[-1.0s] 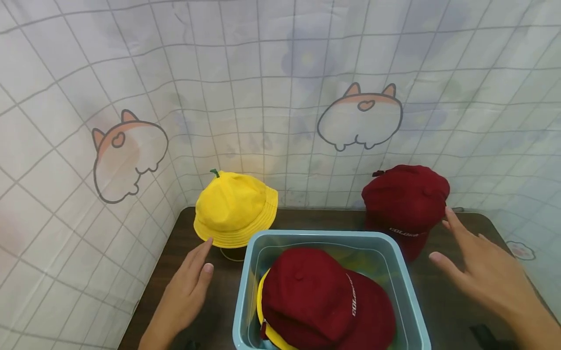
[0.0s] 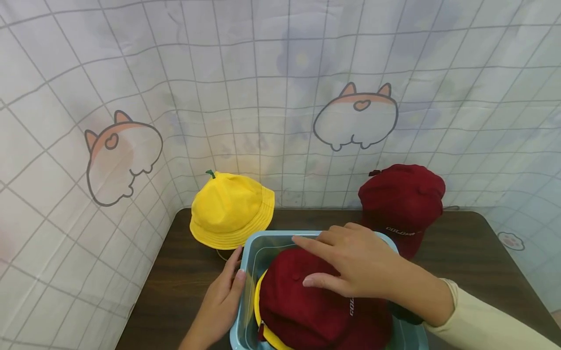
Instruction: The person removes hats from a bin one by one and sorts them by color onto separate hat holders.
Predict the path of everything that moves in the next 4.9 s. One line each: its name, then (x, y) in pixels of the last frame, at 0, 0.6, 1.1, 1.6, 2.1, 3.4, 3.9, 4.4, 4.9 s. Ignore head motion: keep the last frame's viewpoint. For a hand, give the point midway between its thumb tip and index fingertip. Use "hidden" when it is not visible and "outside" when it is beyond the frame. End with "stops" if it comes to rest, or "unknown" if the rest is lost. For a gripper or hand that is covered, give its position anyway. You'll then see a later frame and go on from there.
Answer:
dark red baseball cap: (316, 303) (316, 303) (314, 308) (313, 308) (313, 311) (311, 308) (311, 300) (312, 285) (320, 252)
right hand: (298, 258) (287, 275) (292, 281) (290, 278) (288, 282) (298, 276) (301, 264) (308, 249) (327, 223)

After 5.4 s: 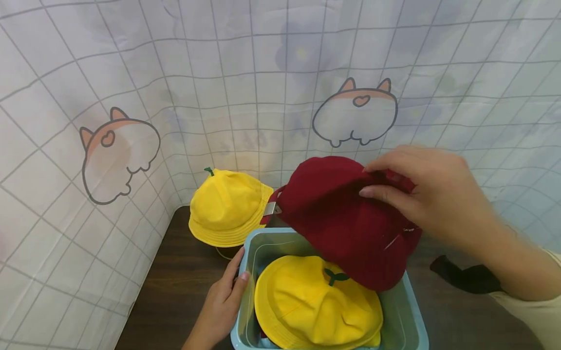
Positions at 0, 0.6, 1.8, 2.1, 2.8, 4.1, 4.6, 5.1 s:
dark red baseball cap: (349, 218) (381, 185) (422, 153) (421, 158) (410, 178) (407, 198) (404, 203) (401, 204)
right hand: (359, 185) (398, 148) (440, 115) (436, 121) (421, 139) (415, 159) (410, 166) (407, 171)

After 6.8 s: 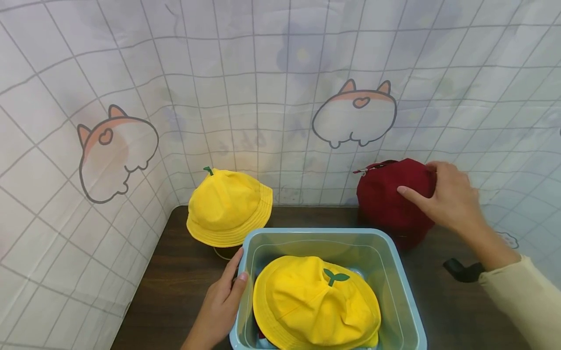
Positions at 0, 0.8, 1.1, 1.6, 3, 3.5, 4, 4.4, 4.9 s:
yellow bucket hat with green sprout: (316, 302) (316, 302) (316, 302) (316, 302) (315, 303) (315, 303) (315, 301) (317, 298) (319, 291)
right hand: (408, 178) (420, 171) (403, 178) (352, 219) (320, 290) (321, 288) (319, 285) (320, 276) (319, 259)

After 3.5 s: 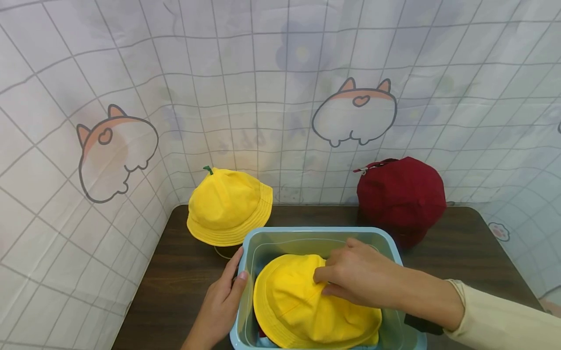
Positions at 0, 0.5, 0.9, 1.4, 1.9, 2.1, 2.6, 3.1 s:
yellow bucket hat with green sprout: (316, 301) (316, 299) (317, 297) (319, 289) (308, 268) (299, 242) (273, 203) hidden
right hand: (321, 287) (319, 283) (320, 275) (319, 258) (312, 228) (305, 211) (282, 167) unknown

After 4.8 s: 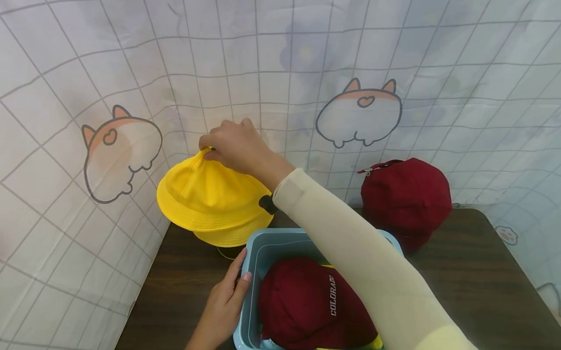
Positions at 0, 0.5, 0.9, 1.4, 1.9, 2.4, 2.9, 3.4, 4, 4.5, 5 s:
yellow bucket hat with green sprout: (215, 193) (220, 199) (224, 205) (226, 206) (230, 203) (230, 203) (231, 203) stops
left hand: (250, 256) (250, 257) (251, 256) (250, 257) (236, 251) (189, 231) (190, 226) (190, 227) (193, 228) (190, 221) (195, 199)
right hand: (206, 157) (213, 166) (215, 169) (214, 169) (239, 139) (278, 167) (279, 193) (278, 197) (279, 199) (284, 201) (280, 211)

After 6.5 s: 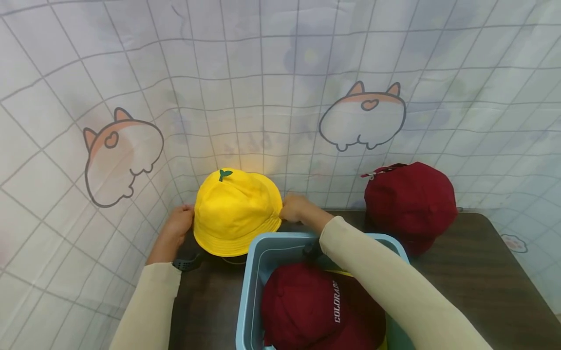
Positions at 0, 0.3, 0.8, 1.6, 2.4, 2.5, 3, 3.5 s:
dark red baseball cap: (319, 309) (319, 309) (319, 309) (319, 309) (323, 326) (324, 327) (318, 322) (320, 308)
left hand: (201, 208) (186, 195) (207, 198) (254, 252) (259, 259) stops
right hand: (284, 216) (291, 190) (299, 190) (284, 273) (279, 297) (281, 297) (299, 295) (316, 275)

